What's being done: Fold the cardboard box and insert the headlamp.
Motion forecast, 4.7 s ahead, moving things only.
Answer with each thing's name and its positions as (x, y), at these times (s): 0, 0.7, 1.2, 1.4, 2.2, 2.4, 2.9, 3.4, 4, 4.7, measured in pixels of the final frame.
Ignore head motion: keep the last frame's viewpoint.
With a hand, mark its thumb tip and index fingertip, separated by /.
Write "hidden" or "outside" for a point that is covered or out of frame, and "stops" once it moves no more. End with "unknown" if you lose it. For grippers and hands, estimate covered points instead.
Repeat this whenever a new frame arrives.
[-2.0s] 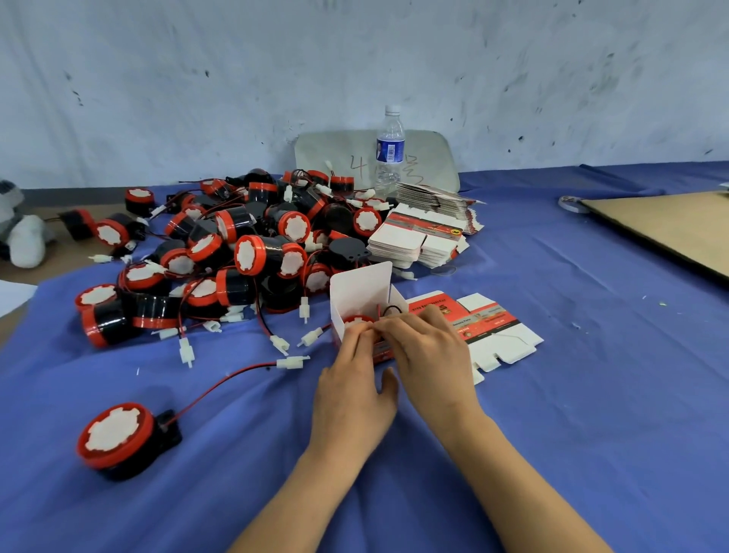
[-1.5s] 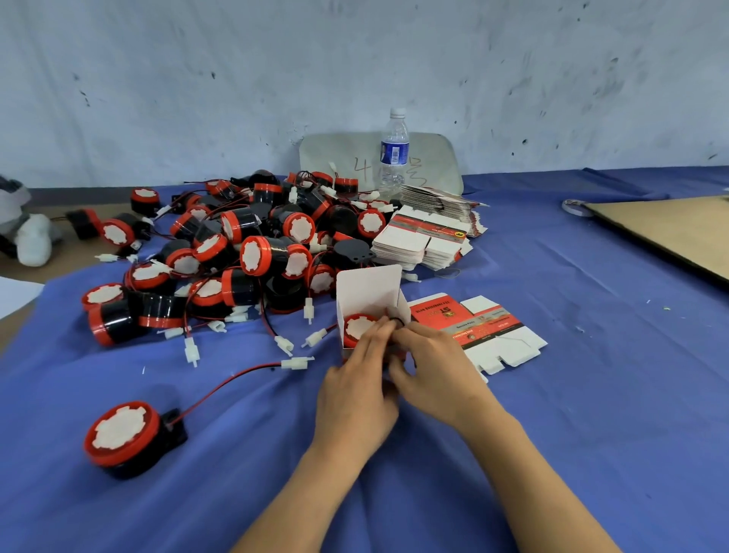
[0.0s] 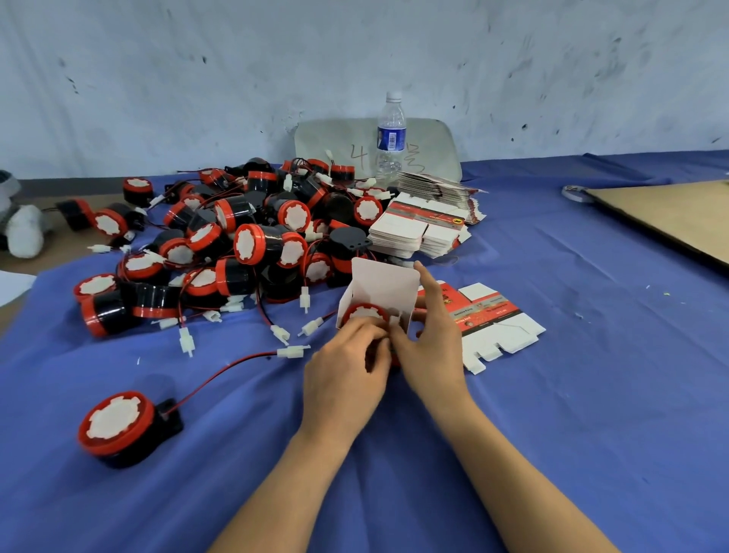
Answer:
red and white cardboard box: (378, 308) (376, 309) (388, 316) (385, 321) (392, 331) (388, 342) (383, 341) (381, 341) (376, 329) (380, 345)
left hand: (381, 339)/(388, 333) (399, 327)/(395, 340) (385, 325)/(393, 348) (373, 327)/(375, 338) (374, 327)/(375, 322) (380, 329)/(382, 318) (380, 336)/(373, 319) (360, 331)/(369, 313) (355, 326)/(365, 306) (375, 319)/(365, 306)
right hand: (394, 317)/(416, 260) (406, 315)/(395, 281) (408, 301)/(402, 319) (398, 303)/(391, 305) (409, 297)/(400, 260) (381, 304)/(369, 294) (378, 325)/(370, 300) (368, 336)/(364, 315) (377, 363)/(366, 329) (383, 354)/(405, 313)

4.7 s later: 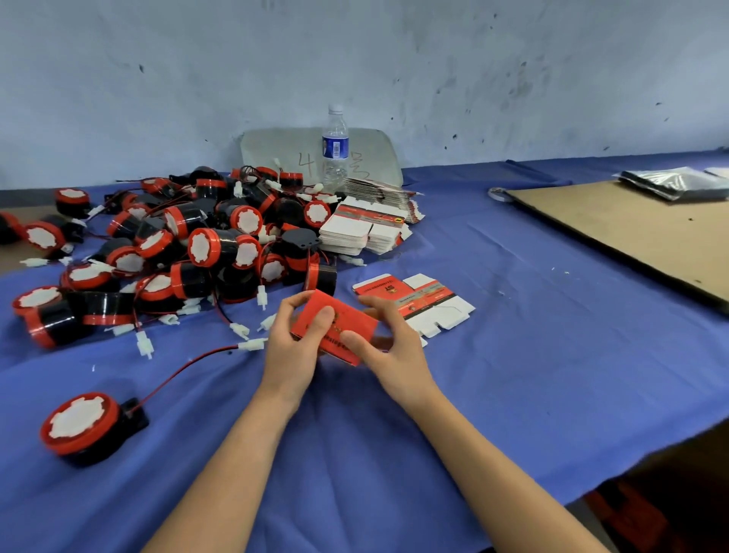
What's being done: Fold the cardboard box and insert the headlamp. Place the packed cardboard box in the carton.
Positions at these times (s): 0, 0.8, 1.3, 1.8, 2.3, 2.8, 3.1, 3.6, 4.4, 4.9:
red and white cardboard box: (334, 327) outside hidden hidden hidden hidden hidden hidden hidden hidden
red and white cardboard box: (417, 302) (417, 302) (409, 300) (402, 299) (357, 278) (316, 284) (316, 280) (301, 288) (335, 290) (350, 307)
left hand: (328, 306)/(319, 295) (332, 318)/(355, 315) (335, 319)/(356, 317) (330, 314)/(350, 309) (350, 312)/(299, 260) (351, 321)/(336, 276) (338, 306)/(339, 266) (265, 280)/(319, 277) (292, 285)/(320, 311) (311, 279)/(336, 272)
right hand: (336, 333)/(354, 298) outside/(706, 407) (366, 325)/(409, 278) (429, 269)/(427, 270) (414, 273)/(400, 271) (343, 296)/(325, 265) (327, 309)/(323, 265) (374, 298)/(363, 254) (320, 327)/(371, 237) (390, 267)/(355, 254)

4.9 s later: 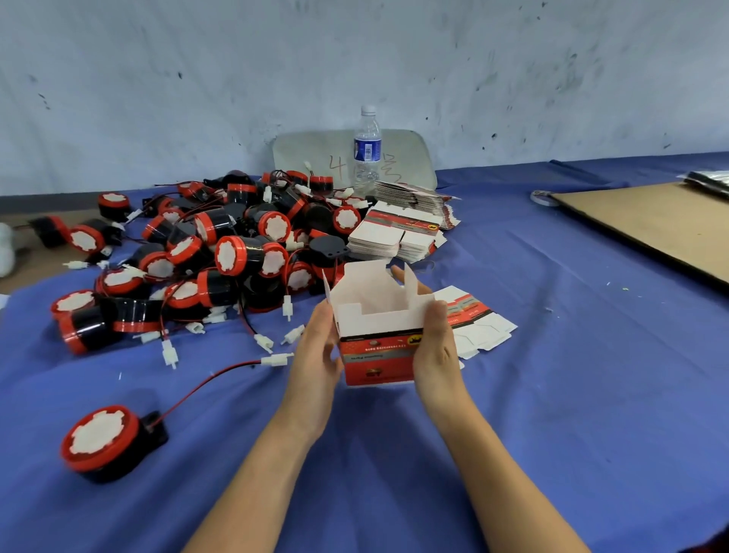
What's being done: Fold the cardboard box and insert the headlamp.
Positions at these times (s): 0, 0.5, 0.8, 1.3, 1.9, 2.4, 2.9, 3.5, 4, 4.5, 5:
red and white cardboard box: (379, 331) (369, 337) (370, 339) (356, 340) (372, 339) (381, 327) (366, 321) (377, 328) (365, 319) (372, 327) (376, 328)
left hand: (337, 297)/(364, 288) (343, 311)/(353, 289) (346, 329)/(356, 296) (326, 329)/(331, 284) (374, 326)/(370, 315) (399, 338)/(370, 294) (403, 351)/(392, 306) (403, 362)/(399, 322) (403, 349)/(321, 268) (388, 351)/(344, 281) (384, 352)/(343, 282)
right hand: (425, 288)/(386, 269) (396, 302)/(380, 290) (403, 317)/(389, 277) (386, 310)/(361, 311) (408, 298)/(377, 305) (403, 312)/(384, 298) (391, 313)/(384, 283) (386, 315)/(399, 311) (381, 314)/(400, 270) (370, 318)/(373, 288) (376, 314)/(380, 284)

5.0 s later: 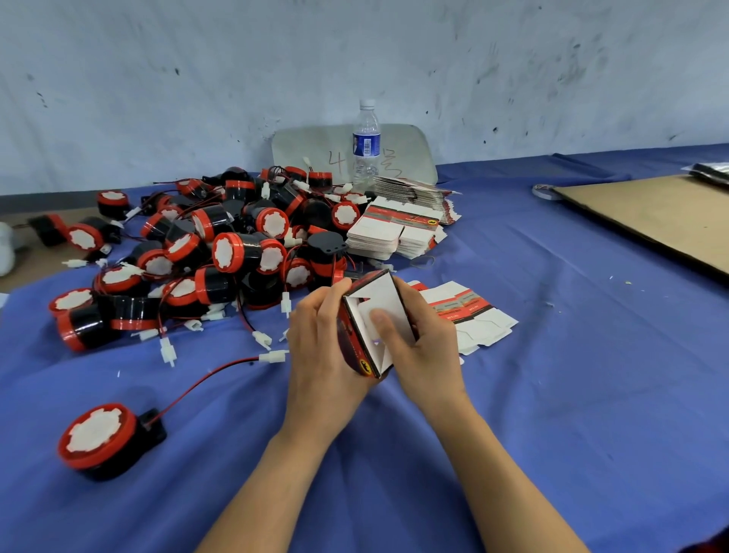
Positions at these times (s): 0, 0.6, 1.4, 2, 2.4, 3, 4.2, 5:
red and white cardboard box: (374, 324) (382, 331) (405, 349) (412, 349) (406, 301) (380, 303) (380, 303) (373, 325)
red and black headlamp: (106, 440) (106, 440) (106, 440) (106, 440) (106, 440) hidden (382, 316) (396, 311)
left hand: (383, 349)/(340, 279) (411, 371)/(353, 275) (417, 369)/(382, 291) (426, 377)/(393, 285) (275, 354)/(274, 311) (379, 332)/(389, 280) (385, 339)/(370, 286) (401, 358)/(375, 320)
right hand: (374, 310)/(378, 280) (390, 332)/(382, 267) (395, 343)/(373, 287) (440, 304)/(379, 280) (369, 338)/(380, 271) (350, 342)/(331, 318) (373, 324)/(393, 288) (376, 316)/(389, 295)

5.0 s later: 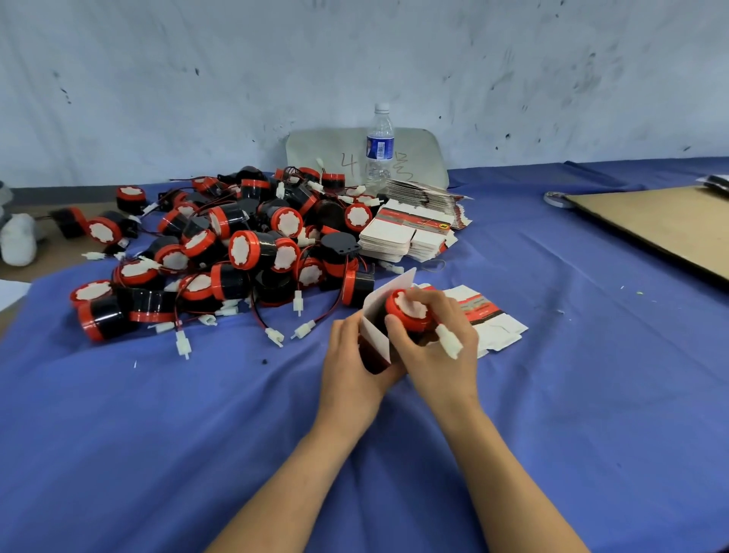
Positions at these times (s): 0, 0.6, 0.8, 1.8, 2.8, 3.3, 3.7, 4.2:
red and white cardboard box: (385, 325) (384, 316) (383, 316) (377, 319) (374, 317) (377, 317) (373, 314) (375, 321)
red and black headlamp: (410, 311) (388, 345) (376, 324) (377, 333) (365, 333) (365, 333) (366, 335) (378, 337)
left hand: (411, 359)/(387, 320) (399, 357)/(403, 306) (378, 344)/(397, 310) (384, 350)/(383, 333) (382, 361)/(394, 312) (392, 360)/(394, 314) (382, 338)/(356, 298) (368, 333)/(379, 320)
right hand: (389, 316)/(402, 297) (404, 323)/(395, 330) (400, 328)/(390, 334) (403, 311)/(409, 319) (395, 326)/(394, 327) (408, 320)/(406, 326) (387, 314)/(376, 319) (393, 319)/(384, 335)

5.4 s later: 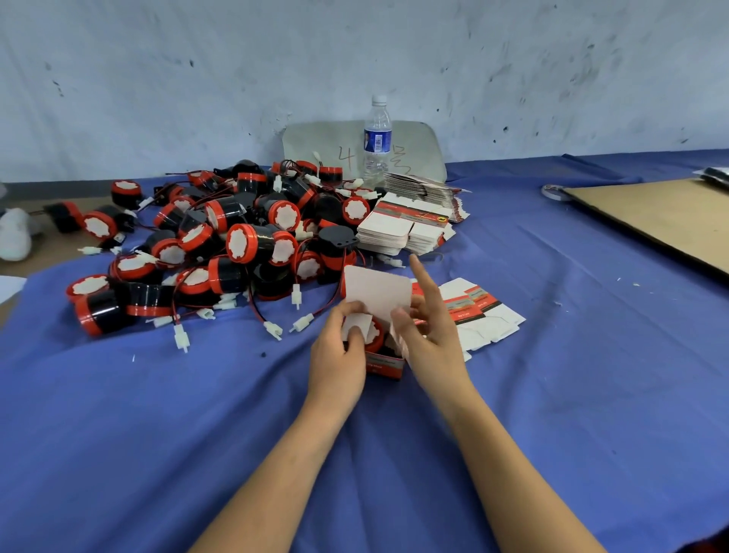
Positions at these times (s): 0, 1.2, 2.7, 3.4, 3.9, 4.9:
red and white cardboard box: (377, 323) (386, 336) (380, 347) (379, 346) (384, 346) (390, 349)
left hand: (351, 327)/(366, 302) (393, 350)/(366, 308) (358, 329)/(374, 303) (348, 328)/(364, 313) (362, 328)/(367, 313) (360, 331)/(376, 321)
right hand: (392, 310)/(406, 254) (380, 329)/(375, 318) (386, 346)/(365, 319) (385, 348)/(365, 323) (392, 345)/(371, 320) (402, 360)/(389, 323)

